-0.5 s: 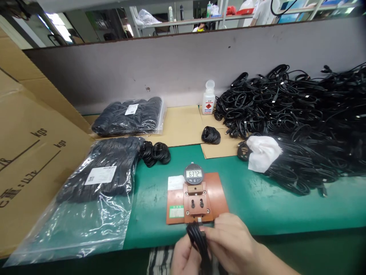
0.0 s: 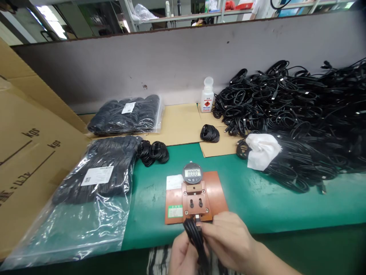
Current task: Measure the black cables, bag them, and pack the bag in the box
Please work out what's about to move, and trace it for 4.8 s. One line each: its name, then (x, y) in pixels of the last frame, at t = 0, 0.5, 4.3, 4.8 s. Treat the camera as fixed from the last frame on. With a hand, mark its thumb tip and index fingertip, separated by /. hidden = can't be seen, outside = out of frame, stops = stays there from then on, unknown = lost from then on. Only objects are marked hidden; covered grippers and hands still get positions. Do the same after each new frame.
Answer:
coiled black cable: (194, 237) (195, 231) outside outside
right hand: (210, 233)/(198, 228) (208, 229)/(198, 227) (205, 263)/(206, 274) (206, 268)/(211, 274)

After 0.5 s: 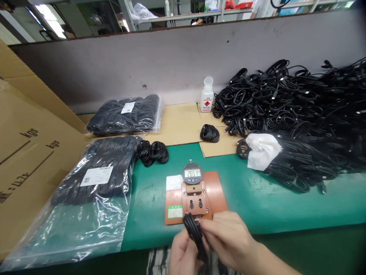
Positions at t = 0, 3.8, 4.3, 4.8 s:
coiled black cable: (194, 232) outside outside (201, 261)
right hand: (207, 230)/(198, 228) (205, 265)/outside (206, 270)/outside (210, 250)/(207, 253)

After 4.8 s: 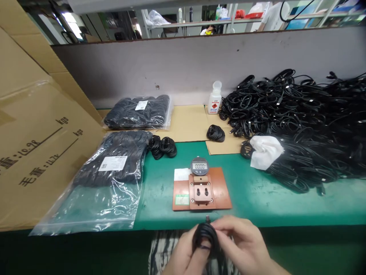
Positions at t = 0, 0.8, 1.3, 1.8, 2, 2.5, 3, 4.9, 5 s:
coiled black cable: (205, 238) (199, 219) (198, 218) (198, 215) (198, 214) (198, 214) (199, 214) (202, 217) (194, 206)
left hand: (205, 238)/(209, 230) (200, 222)/(202, 236) (199, 220)/(201, 235) (199, 216)/(201, 234) (201, 215)/(201, 234) (200, 216)/(200, 234) (200, 215)/(201, 230) unknown
right hand: (214, 229)/(211, 231) (212, 218)/(202, 211) (213, 217)/(202, 210) (211, 215)/(200, 210) (211, 214)/(200, 210) (210, 214)/(200, 210) (211, 214)/(200, 209) (224, 220)/(213, 221) (228, 214)/(216, 213)

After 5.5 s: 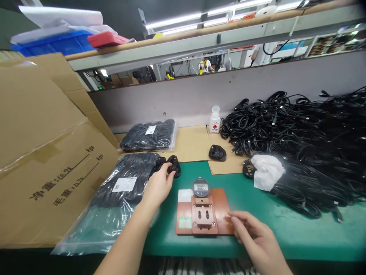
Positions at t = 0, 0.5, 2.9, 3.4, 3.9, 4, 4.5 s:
coiled black cable: (214, 152) (214, 152) outside outside (209, 262) (208, 257) (209, 249)
left hand: (173, 171)/(173, 165) (171, 209)/(171, 208) unknown
right hand: (234, 221)/(229, 220) (217, 163)/(215, 160) (210, 273)/outside (211, 256)/(215, 269) (218, 259)/(201, 252) (219, 256)/(200, 244) (217, 250)/(203, 233)

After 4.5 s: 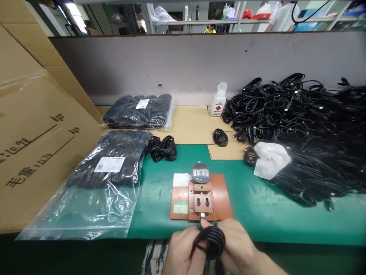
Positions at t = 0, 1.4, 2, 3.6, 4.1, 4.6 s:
coiled black cable: (210, 242) (208, 235) (208, 234) (201, 247) (199, 255) (202, 248)
right hand: (214, 237)/(201, 222) (217, 233)/(217, 250) (217, 231)/(215, 248) (210, 254)/(207, 254) (216, 263)/(203, 256) (220, 247)/(206, 242)

